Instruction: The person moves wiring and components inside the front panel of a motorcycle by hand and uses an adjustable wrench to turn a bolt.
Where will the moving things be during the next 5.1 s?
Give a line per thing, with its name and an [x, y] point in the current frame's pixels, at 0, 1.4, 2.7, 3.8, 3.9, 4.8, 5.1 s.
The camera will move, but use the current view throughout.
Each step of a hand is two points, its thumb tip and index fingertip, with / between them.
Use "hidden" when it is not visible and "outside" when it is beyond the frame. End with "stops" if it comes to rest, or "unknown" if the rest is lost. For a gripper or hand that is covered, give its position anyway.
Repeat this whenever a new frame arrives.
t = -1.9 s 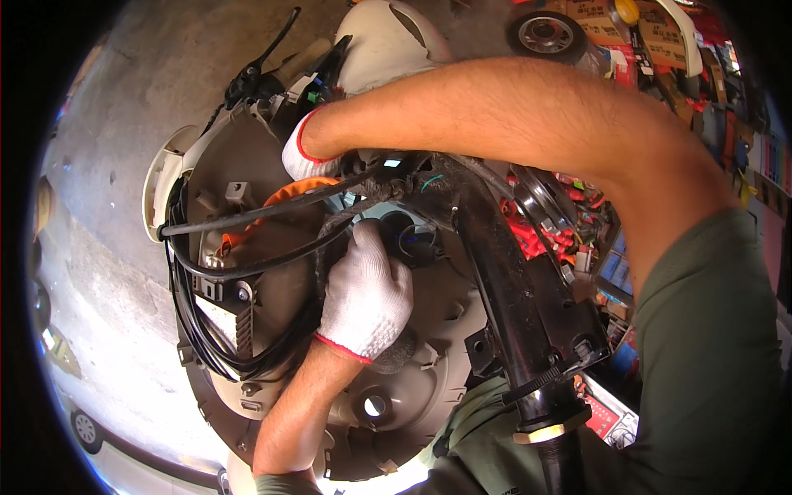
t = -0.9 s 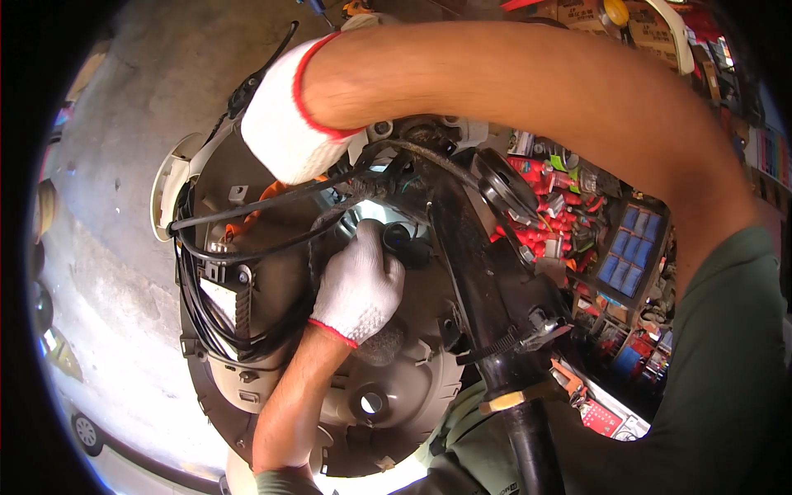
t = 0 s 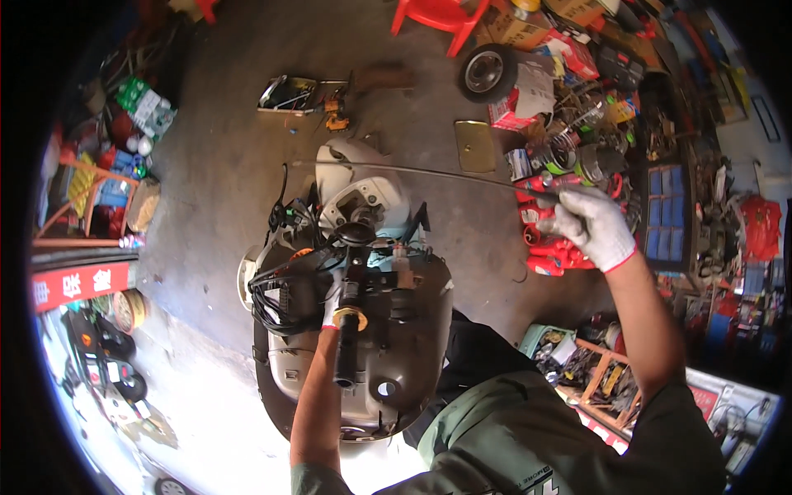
long thin screwdriver: [452, 177] [529, 274] [545, 213] hidden hidden hidden hidden
small black work lamp: hidden [246, 387] [559, 268] [533, 198] [529, 191] [532, 138] [536, 147]
left hand: [360, 280]/[357, 280] [229, 404]/[227, 392] [566, 270]/[560, 269] [465, 233]/[447, 230] [439, 259]/[417, 257] [357, 344]/[324, 333] [353, 343]/[322, 335]
right hand: [567, 188]/[553, 203] [547, 296]/[541, 299] [548, 241]/[536, 239] [537, 203]/[522, 190] [534, 195]/[518, 185] [540, 141]/[522, 133] [543, 151]/[525, 142]

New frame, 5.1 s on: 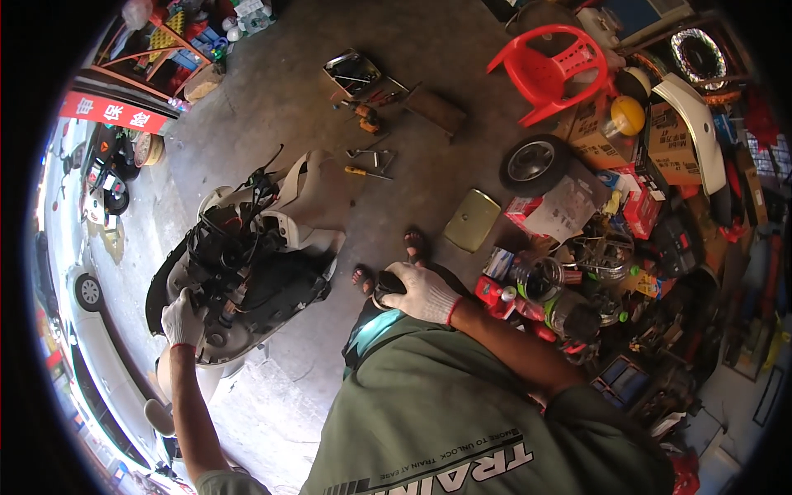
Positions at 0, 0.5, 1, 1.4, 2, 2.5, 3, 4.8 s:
long thin screwdriver: hidden hidden hidden hidden hidden [281, 288] [306, 254] hidden
small black work lamp: [389, 288] [344, 298] [312, 338] [308, 345] [290, 349] [260, 335] [283, 296] [382, 274]
left hand: [202, 310]/[190, 295] [200, 298]/[197, 295] [199, 306]/[199, 300] [201, 303]/[200, 298] [203, 302]/[202, 295] [205, 302]/[205, 297] [205, 304]/[205, 299] [204, 320]/[198, 314]
right hand: [385, 297]/[389, 276] [347, 308]/[341, 277] [324, 348]/[301, 320] [319, 353]/[299, 327] [303, 354]/[280, 333] [276, 347]/[246, 317] [294, 307]/[277, 278] [382, 285]/[386, 258]

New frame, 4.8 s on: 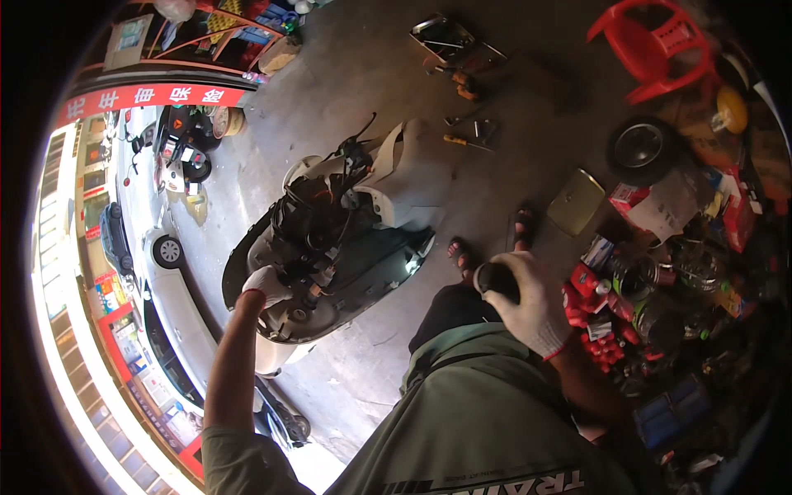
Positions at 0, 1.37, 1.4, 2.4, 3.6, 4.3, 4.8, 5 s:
small black work lamp: [495, 281] [379, 319] [382, 312] [354, 252] stops
silver open-end wrench: hidden [345, 285] [345, 285] [358, 244] [344, 343] [387, 295] [374, 245] [369, 246]
left hand: [287, 293]/[281, 285] [383, 316]/[385, 312] [380, 310]/[383, 307] [379, 264]/[373, 263] [378, 359]/[372, 362] [402, 308]/[405, 308] [384, 264]/[384, 262] [375, 261]/[372, 259]
right hand: [492, 290]/[502, 262] [417, 316]/[418, 301] [423, 312]/[424, 297] [497, 293]/[507, 276] [409, 295]/[413, 287] [438, 248]/[442, 241] [454, 272]/[459, 261] [457, 279]/[464, 271]

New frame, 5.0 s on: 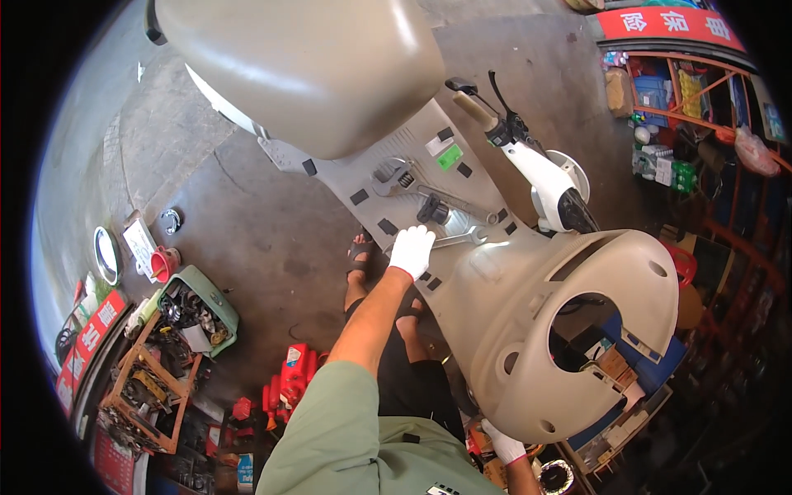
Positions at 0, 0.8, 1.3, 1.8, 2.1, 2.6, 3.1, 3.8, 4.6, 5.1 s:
large adjustable wrench: [433, 192] [447, 180] [413, 252] [450, 476] [506, 479] [567, 480] [559, 473] [573, 468] [579, 471] [581, 470]
left hand: [426, 248]/[428, 242] [411, 176]/[410, 171] [365, 283]/[357, 269] [395, 451]/[387, 434] [473, 460]/[477, 448] [532, 452]/[536, 438] [553, 401]/[559, 397] [563, 378]/[574, 372] [569, 382]/[576, 371] [575, 380]/[579, 370]
right hand: [485, 424]/[485, 420] [460, 437]/[458, 434] [473, 416]/[471, 405] [456, 451]/[466, 435] [485, 452]/[492, 440] [535, 461]/[525, 464] [540, 454]/[533, 461] [553, 444]/[545, 450] [558, 447]/[549, 452] [560, 445]/[551, 451]

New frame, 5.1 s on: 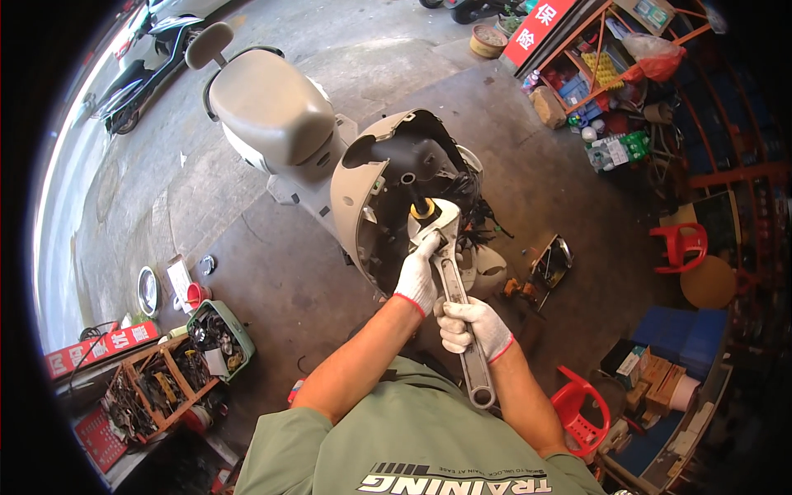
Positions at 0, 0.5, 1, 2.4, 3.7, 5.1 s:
large adjustable wrench: [455, 298] [462, 289] [462, 289] [460, 288] [488, 273] [506, 220]
left hand: [435, 234]/[446, 235] [436, 231]/[450, 239] [439, 236]/[451, 243] [436, 235]/[447, 236] [464, 224]/[471, 242] [467, 250]/[472, 251]
right hand: [449, 304]/[439, 312] [457, 295]/[446, 301] [458, 303]/[448, 310] [469, 330]/[455, 335] [504, 311]/[507, 322] [595, 210]/[587, 224]

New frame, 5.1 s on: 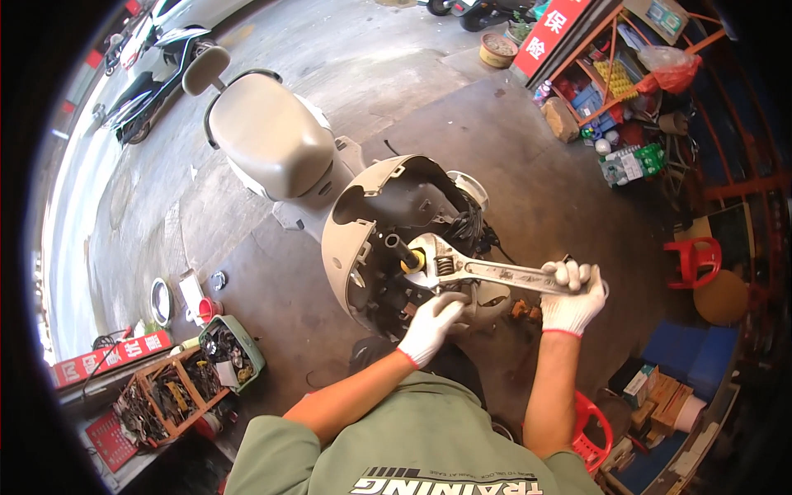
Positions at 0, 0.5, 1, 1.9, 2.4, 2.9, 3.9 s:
large adjustable wrench: [501, 273] [463, 198] [449, 188] [464, 189] [440, 182] [556, 175] [488, 331]
left hand: [459, 303]/[466, 301] [395, 324]/[395, 312] [400, 295]/[389, 275] [400, 312]/[396, 296] [401, 326]/[398, 315] [437, 328]/[442, 315] [430, 281]/[444, 281]
right hand: [596, 263]/[586, 281] [509, 112]/[515, 127] [486, 94]/[479, 106] [511, 101]/[503, 112] [470, 72]/[470, 96] [646, 103]/[624, 129] [557, 390]/[552, 377]

